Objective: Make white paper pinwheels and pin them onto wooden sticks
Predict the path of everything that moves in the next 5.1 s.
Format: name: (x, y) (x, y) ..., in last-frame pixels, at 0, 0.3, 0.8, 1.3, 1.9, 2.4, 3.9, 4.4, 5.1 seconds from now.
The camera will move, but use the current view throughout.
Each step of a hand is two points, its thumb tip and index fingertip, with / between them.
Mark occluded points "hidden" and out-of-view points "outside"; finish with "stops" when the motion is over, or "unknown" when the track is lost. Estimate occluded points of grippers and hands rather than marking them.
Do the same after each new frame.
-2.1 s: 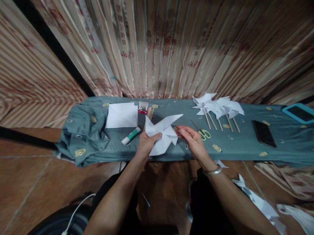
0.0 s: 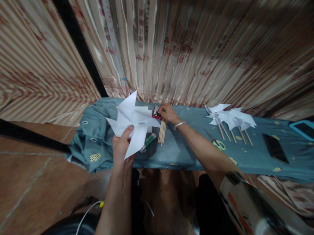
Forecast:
white paper pinwheel: (133, 123) (137, 124) (160, 127) (174, 128) (182, 133) (185, 136) (194, 141) stops
small metal thumbtack: hidden (168, 116) (187, 140) (195, 140) (192, 138) (194, 141) (196, 143) stops
left hand: (133, 126)/(128, 123) (138, 126)/(133, 124) (163, 128)/(156, 125) (178, 129)/(169, 126) (185, 134)/(176, 132) (189, 137)/(181, 135) (199, 142)/(190, 135) (198, 143)/(189, 134) (196, 143)/(189, 134)
right hand: (160, 111)/(158, 113) (167, 117)/(167, 119) (188, 138)/(188, 140) (196, 143)/(191, 142) (195, 142)/(191, 142) (195, 145)/(194, 146) (197, 144)/(197, 144) (196, 145)/(196, 145) (196, 144)/(200, 132)

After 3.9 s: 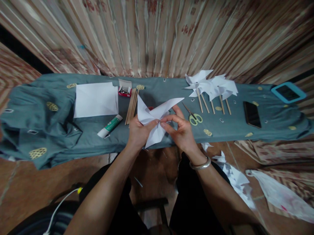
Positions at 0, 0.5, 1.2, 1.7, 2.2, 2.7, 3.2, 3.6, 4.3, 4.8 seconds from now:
right hand: (161, 123)/(161, 123) (161, 123)/(161, 123) (159, 123)/(167, 108) (160, 124)/(165, 110) (159, 124)/(164, 110) (160, 123)/(164, 110) (159, 125)/(162, 113) stops

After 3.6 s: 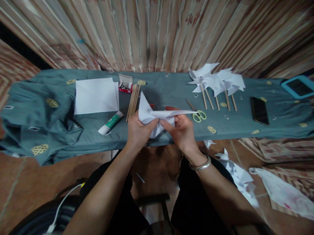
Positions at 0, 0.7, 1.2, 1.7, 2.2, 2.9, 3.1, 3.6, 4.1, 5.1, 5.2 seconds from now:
right hand: (160, 121)/(164, 110) (160, 121)/(164, 110) (159, 121)/(163, 111) (158, 122)/(163, 112) (158, 123)/(164, 111) (158, 121)/(162, 117) stops

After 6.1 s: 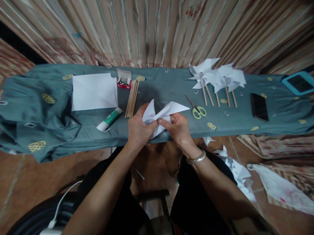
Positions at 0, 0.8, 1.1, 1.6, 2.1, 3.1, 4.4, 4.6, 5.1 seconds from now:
white paper pinwheel: (158, 118) (162, 128) (163, 129) (163, 130) (162, 130) (163, 131) (162, 128) stops
left hand: (155, 120)/(151, 105) (160, 130)/(156, 115) (161, 130)/(156, 115) (160, 132)/(157, 118) (160, 133)/(156, 118) (161, 132)/(157, 118) (162, 130)/(154, 118) stops
right hand: (157, 120)/(159, 114) (161, 133)/(164, 128) (163, 133)/(164, 129) (162, 134)/(162, 131) (161, 135)/(162, 131) (161, 135)/(163, 131) (163, 132)/(162, 130) stops

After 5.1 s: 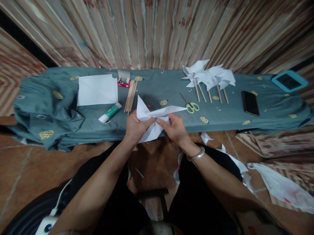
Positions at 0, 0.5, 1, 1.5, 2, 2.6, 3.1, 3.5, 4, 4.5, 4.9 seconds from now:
white paper pinwheel: (156, 117) (156, 117) (156, 118) (156, 117) (156, 117) (159, 114) (157, 125) (161, 125) (163, 124) (168, 124) (181, 114)
wooden stick: hidden hidden hidden hidden hidden hidden hidden hidden hidden (140, 97) (160, 93)
left hand: (156, 119)/(150, 109) (157, 119)/(150, 108) (157, 120)/(151, 109) (157, 118)/(151, 109) (158, 119)/(151, 107) (140, 105)/(137, 98) (130, 95)/(131, 94) (133, 95)/(132, 93) (134, 96)/(133, 97) (137, 100)/(139, 102) (156, 103)/(154, 102)
right hand: (157, 120)/(157, 120) (156, 119)/(157, 119) (157, 119)/(157, 118) (155, 120)/(157, 119) (157, 118)/(158, 118) (161, 116)/(161, 115) (163, 125)/(158, 124) (164, 125)/(162, 123) (169, 123)/(165, 123) (176, 123)/(171, 122) (190, 115)/(186, 112)

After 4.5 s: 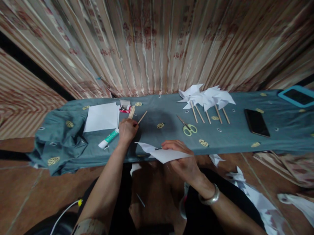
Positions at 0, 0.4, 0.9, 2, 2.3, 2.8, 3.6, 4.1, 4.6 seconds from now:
white paper pinwheel: (160, 153) (171, 144) (169, 141) (172, 140) (172, 141) (171, 140) (174, 142) stops
wooden stick: (139, 121) (154, 121) (161, 128) (164, 135) (164, 134) (164, 134) (168, 136) stops
left hand: (137, 125)/(139, 125) (149, 131)/(149, 128) (154, 136)/(153, 144) (155, 143)/(152, 149) (155, 142)/(152, 149) (156, 142)/(151, 151) (157, 145)/(155, 152) (156, 144)/(155, 153) (156, 145)/(150, 155)
right hand: (168, 152)/(162, 151) (181, 144)/(175, 142) (178, 141)/(174, 138) (180, 141)/(178, 136) (180, 141)/(178, 137) (180, 140)/(177, 137) (181, 141)/(178, 136) stops

